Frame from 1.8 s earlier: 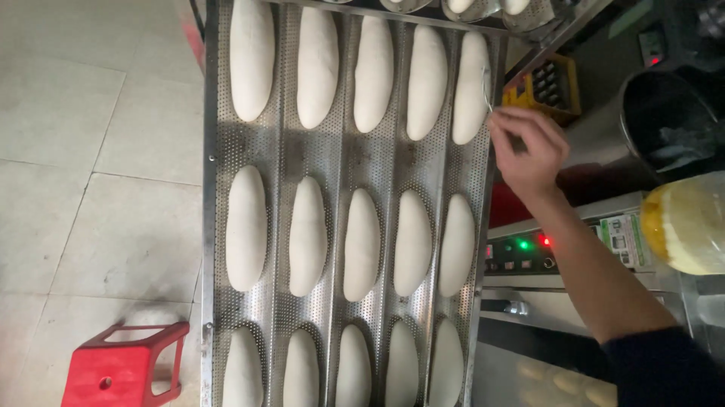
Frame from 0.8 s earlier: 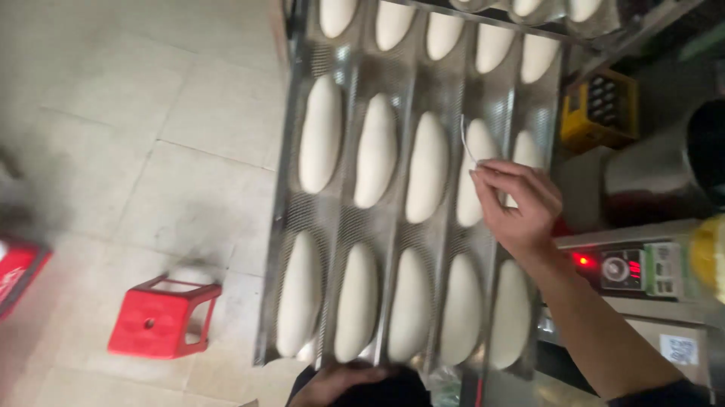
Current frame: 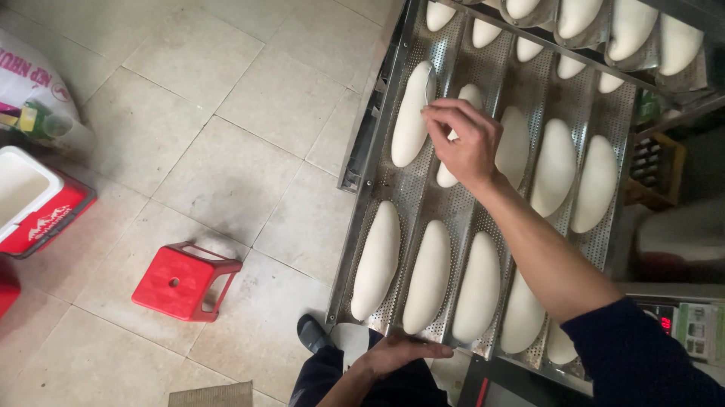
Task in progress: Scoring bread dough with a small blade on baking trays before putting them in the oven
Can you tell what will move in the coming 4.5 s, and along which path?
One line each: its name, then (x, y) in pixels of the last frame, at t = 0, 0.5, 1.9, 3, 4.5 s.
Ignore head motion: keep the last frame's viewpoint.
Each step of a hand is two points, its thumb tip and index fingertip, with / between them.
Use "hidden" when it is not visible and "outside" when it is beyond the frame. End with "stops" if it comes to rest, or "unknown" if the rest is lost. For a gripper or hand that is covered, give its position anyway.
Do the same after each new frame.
small scoring blade with thin metal handle: (428, 90) (477, 115) (509, 168) (567, 223) (407, 182)
perforated baguette tray full of dough: (493, 175) (495, 174) (487, 175) (471, 170) (499, 143)
left hand: (449, 355)/(451, 341) (445, 355)/(449, 350) (435, 345)/(437, 338) (395, 343)/(404, 343) (456, 294)/(454, 280)
right hand: (424, 115)/(426, 116) (477, 139)/(482, 139) (499, 205)/(505, 203) (567, 254)/(576, 254) (414, 198)/(411, 205)

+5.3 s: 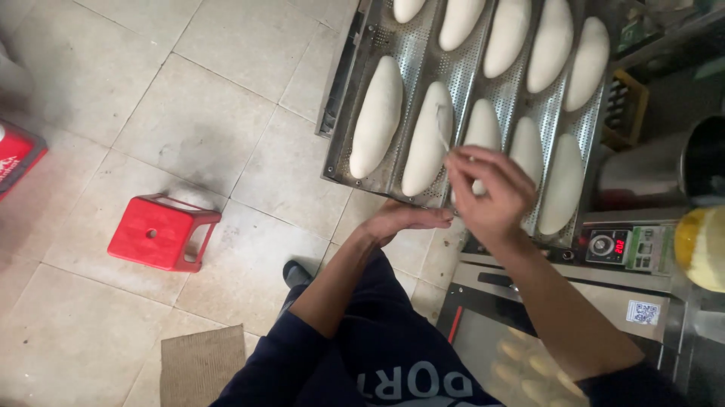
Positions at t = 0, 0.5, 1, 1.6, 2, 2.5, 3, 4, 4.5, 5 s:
small scoring blade with thin metal handle: (442, 131) (436, 172) (501, 130) (523, 180) (523, 165) (574, 185) (549, 214) (633, 173) (610, 153) (577, 156)
perforated baguette tray full of dough: (487, 79) (490, 77) (482, 80) (471, 97) (467, 100) (460, 102) (455, 107) outside outside outside
perforated baguette tray full of dough: hidden hidden hidden hidden hidden hidden hidden (589, 10) (589, 10) (545, 42)
left hand: (453, 223)/(443, 202) (446, 221)/(442, 207) (438, 230)/(439, 214) (427, 227)/(426, 213) (422, 228)/(423, 219) (418, 224)/(421, 215) (419, 222)/(419, 214) (511, 11)/(502, 11) (482, 19)/(455, 50) (436, 116)/(441, 118)
right hand: (448, 160)/(448, 161) (434, 209)/(437, 216) (504, 150)/(504, 152) (523, 210)/(525, 212) (519, 190)/(521, 189) (569, 207)/(575, 207) (550, 254)/(548, 251) (627, 200)/(636, 201) (612, 172)/(618, 173) (581, 175)/(584, 173)

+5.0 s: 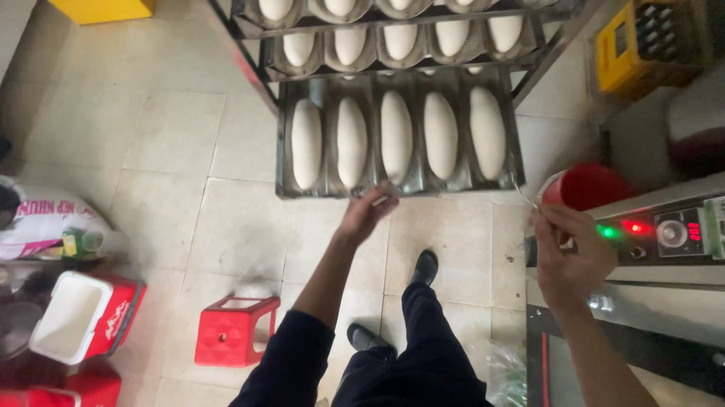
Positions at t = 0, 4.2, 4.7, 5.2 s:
small scoring blade with thin metal handle: (523, 194) (471, 124) (484, 136) (360, 185)
perforated baguette tray full of dough: (397, 130) hidden hidden (400, 204)
right hand: (535, 214)/(539, 211) (480, 142)/(477, 146) (490, 170)/(491, 175) (371, 201)/(372, 201)

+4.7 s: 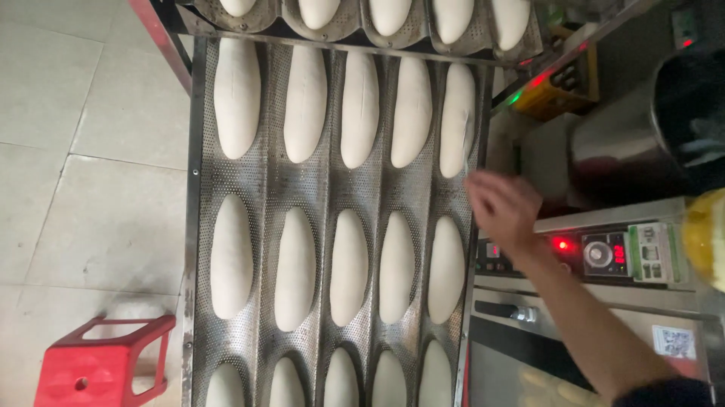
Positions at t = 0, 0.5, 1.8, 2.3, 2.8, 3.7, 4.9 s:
small scoring blade with thin metal handle: (464, 145) (330, 199) (241, 160) (309, 189) (335, 249) (409, 220) (462, 169)
perforated baguette tray full of dough: hidden (377, 214) (379, 211) (374, 207) (373, 202) (362, 197) (343, 188)
right hand: (468, 185)/(469, 191) (345, 221)/(347, 223) (252, 177)/(251, 182) (321, 216)/(324, 215) (345, 293)/(347, 292) (422, 251)/(427, 250) (467, 193)/(468, 195)

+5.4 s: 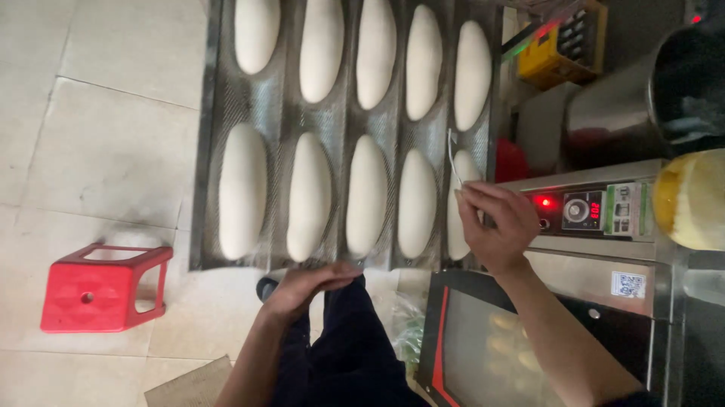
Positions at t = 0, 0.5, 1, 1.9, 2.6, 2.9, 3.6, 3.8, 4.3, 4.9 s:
small scoring blade with thin metal handle: (452, 158) (419, 146) (259, 163) (298, 164) (369, 186) (372, 153) (428, 157) (429, 173) (483, 161) (471, 259)
perforated baguette tray full of dough: (357, 90) (371, 85) (358, 96) (349, 112) (349, 103) (354, 107) (351, 119) (353, 120) (356, 118) (354, 112)
left hand: (347, 269)/(351, 269) (357, 246)/(361, 243) (364, 241)/(369, 235) (370, 243)/(368, 221) (367, 254)/(366, 226) (366, 252)/(363, 226) (355, 243)/(356, 236) (355, 242)/(356, 235) (347, 242)/(352, 238) (344, 240)/(349, 238)
right hand: (456, 191)/(459, 193) (426, 168)/(428, 170) (273, 184)/(269, 189) (309, 184)/(306, 189) (383, 212)/(382, 218) (380, 172)/(378, 176) (432, 176)/(434, 175) (433, 203)/(432, 201) (488, 183)/(491, 180) (484, 298)/(477, 296)

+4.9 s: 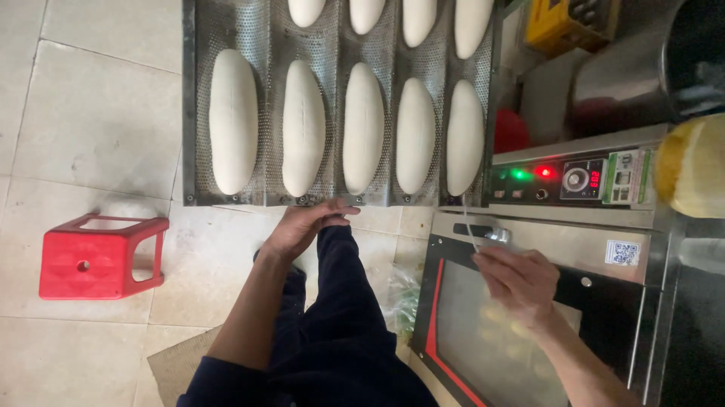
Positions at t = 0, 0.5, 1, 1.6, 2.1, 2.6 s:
small scoring blade with thin metal handle: (468, 226) (494, 173) (486, 132) (452, 105) (400, 107) (368, 74)
perforated baguette tray full of dough: (346, 68) (379, 20) outside outside stops
perforated baguette tray partly filled with dough: hidden hidden outside outside (360, 51) (360, 104)
left hand: (338, 208)/(344, 207) (334, 141)/(339, 144) outside outside/(331, 7) (343, 147)/(342, 147) (353, 262)/(352, 260)
right hand: (479, 265)/(473, 263) (495, 205)/(500, 207) (485, 160)/(494, 159) (464, 135)/(469, 129) (416, 135)/(422, 129) (378, 98)/(382, 94)

